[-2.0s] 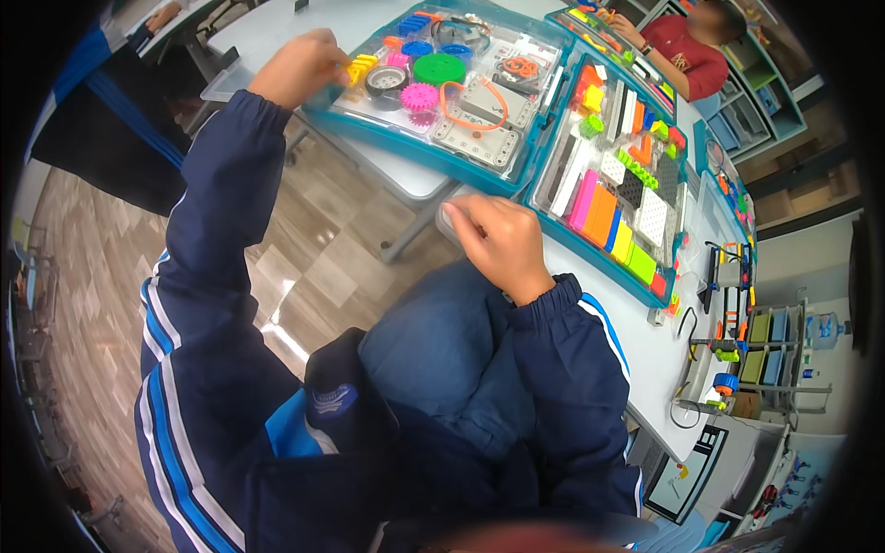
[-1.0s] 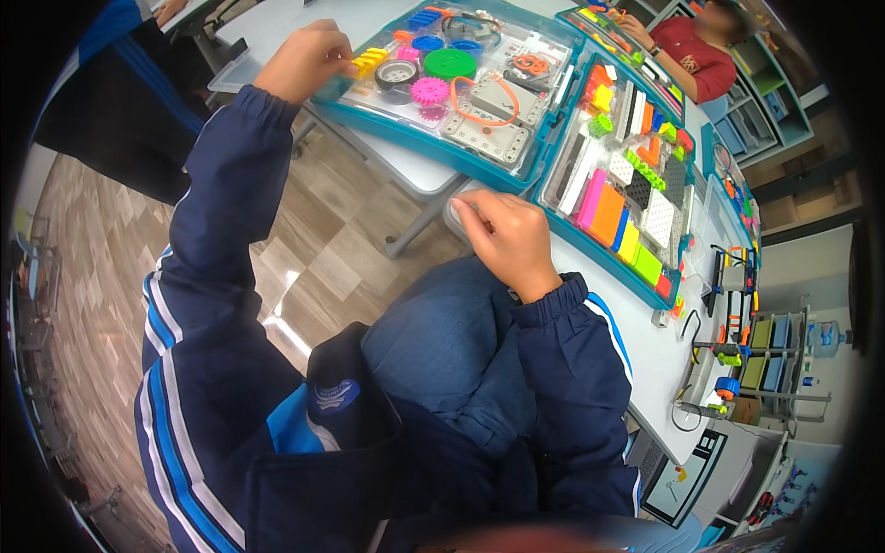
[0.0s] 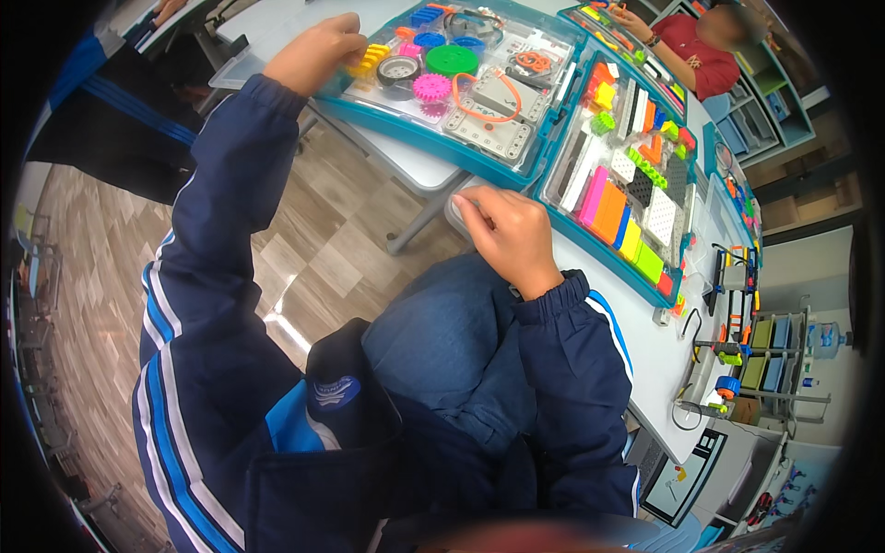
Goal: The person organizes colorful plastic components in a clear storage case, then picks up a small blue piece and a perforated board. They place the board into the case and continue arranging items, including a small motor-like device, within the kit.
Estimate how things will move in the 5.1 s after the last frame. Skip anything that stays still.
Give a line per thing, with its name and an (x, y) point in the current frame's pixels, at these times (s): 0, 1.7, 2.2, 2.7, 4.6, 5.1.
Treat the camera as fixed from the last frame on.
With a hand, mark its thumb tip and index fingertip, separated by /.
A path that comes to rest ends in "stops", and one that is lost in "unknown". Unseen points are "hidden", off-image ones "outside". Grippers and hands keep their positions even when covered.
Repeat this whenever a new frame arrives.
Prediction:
small yellow plastic piece: hidden hidden (298, 25) (304, 54) (360, 20) (352, 15)
left hand: (346, 54)/(351, 51) (339, 43)/(352, 39) (303, 19)/(313, 14) (327, 23)/(331, 34) (351, 25)/(356, 24) (342, 21)/(359, 20)

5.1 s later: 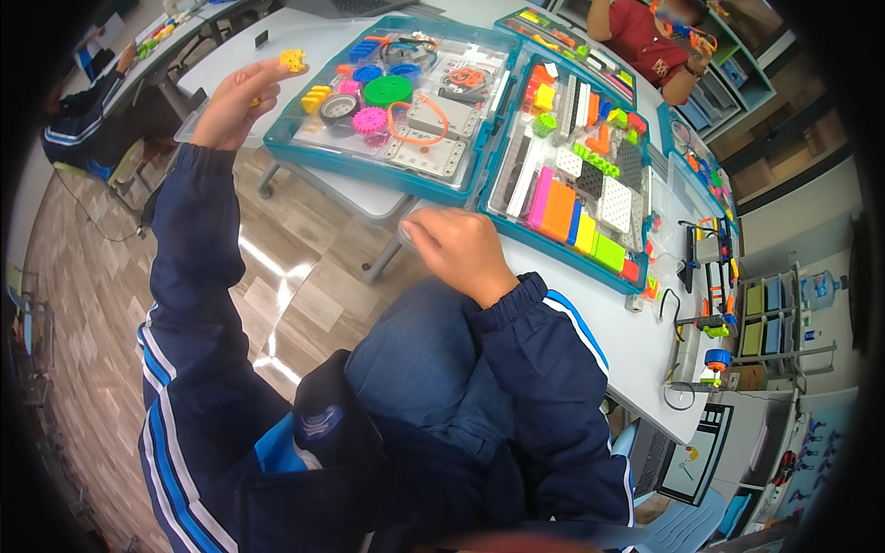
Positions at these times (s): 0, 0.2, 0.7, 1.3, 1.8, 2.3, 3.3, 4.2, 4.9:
small yellow plastic piece: (293, 61) (296, 79) (306, 103) stops
left hand: (284, 68)/(301, 64) (291, 80)/(302, 67) (295, 92)/(304, 87) (300, 95)/(306, 91) (295, 96)/(303, 90) (299, 99)/(305, 90) (296, 98)/(305, 95) (295, 102)/(308, 100) (293, 98)/(300, 90)

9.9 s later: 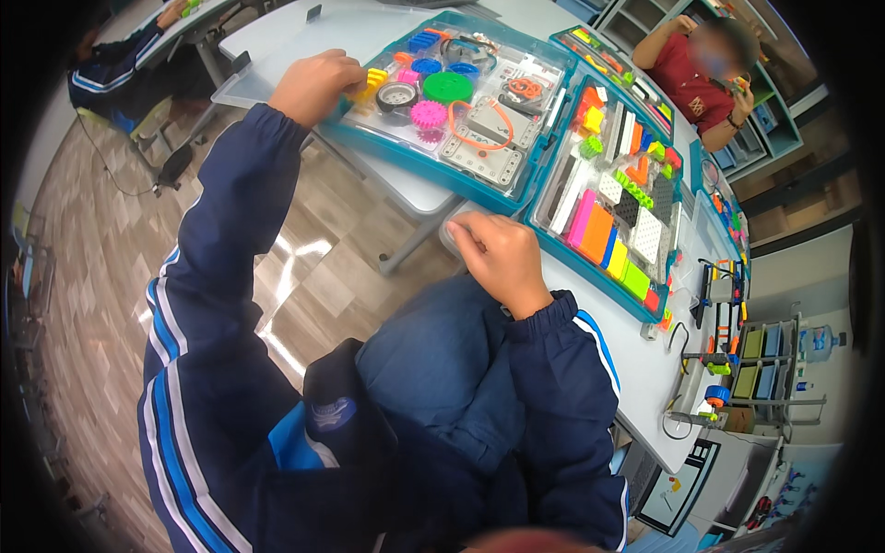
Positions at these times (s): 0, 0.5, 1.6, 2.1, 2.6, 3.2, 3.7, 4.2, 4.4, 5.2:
small yellow plastic piece: hidden hidden hidden hidden hidden (331, 35) (395, 280) (435, 275) (436, 264) (444, 231)
small yellow plastic piece: hidden hidden hidden hidden hidden (333, 67) (389, 292) (425, 280) (440, 276) (398, 240)
left hand: (339, 84)/(349, 86) (343, 81)/(356, 79) (374, 49)/(385, 50) (371, 58)/(377, 57) (372, 66)/(376, 64) (363, 18)/(376, 27) (403, 241)/(407, 252) (439, 236)/(449, 239) (448, 241)/(455, 248) (454, 243)/(449, 222)
right hand: (454, 226)/(459, 227) (456, 227)/(462, 228) (454, 226)/(458, 226) (452, 229)/(457, 228) (448, 228)/(454, 230) (450, 227)/(454, 228) (438, 260)/(435, 238) (439, 280)/(439, 265) (442, 258)/(447, 249) (455, 229)/(455, 233)

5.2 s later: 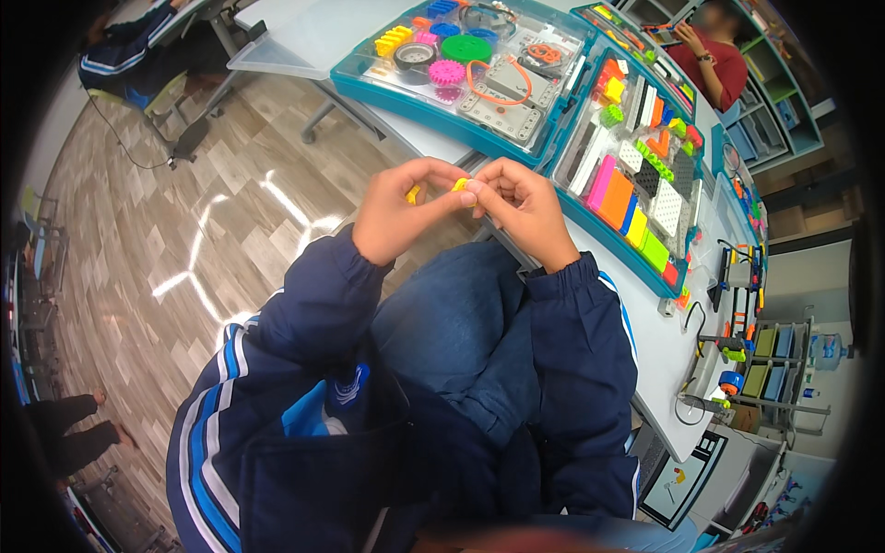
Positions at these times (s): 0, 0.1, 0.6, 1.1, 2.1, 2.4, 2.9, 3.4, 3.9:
small yellow plastic piece: (460, 187) (468, 185) outside (416, 22) (405, 32) stops
small yellow plastic piece: (413, 195) (414, 198) hidden hidden hidden hidden hidden (393, 6) (413, 14)
left hand: (471, 198)/(466, 179) (467, 202)/(458, 186) outside (402, 14)/(411, 11) (387, 19)/(407, 18) (385, 30)/(409, 26) (385, 24)/(416, 3) (398, 19)/(411, 0) (411, 8)/(420, 2)
right hand: (472, 186)/(472, 191) (474, 183)/(475, 187) (472, 186)/(464, 173) (471, 186)/(464, 178) unknown

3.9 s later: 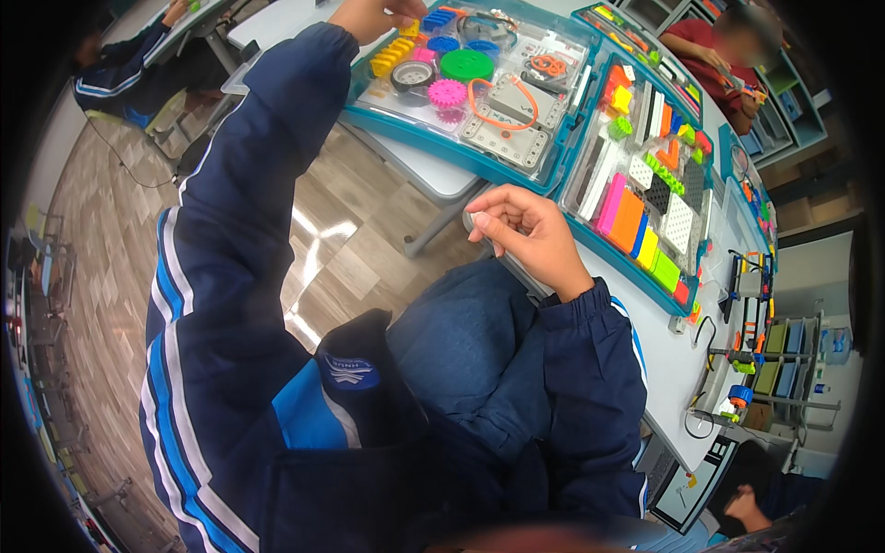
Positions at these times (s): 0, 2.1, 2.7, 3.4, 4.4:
small yellow plastic piece: (409, 26) (416, 19) (425, 18) (424, 16) (409, 43)
left hand: (407, 20)/(416, 13) (395, 54)/(397, 37) (382, 138)/(393, 92) (417, 92)/(391, 39) unknown
right hand: (475, 222)/(468, 206) (423, 23)/(434, 23) (415, 28)/(416, 22) (418, 23)/(422, 18) (420, 43)/(422, 38)

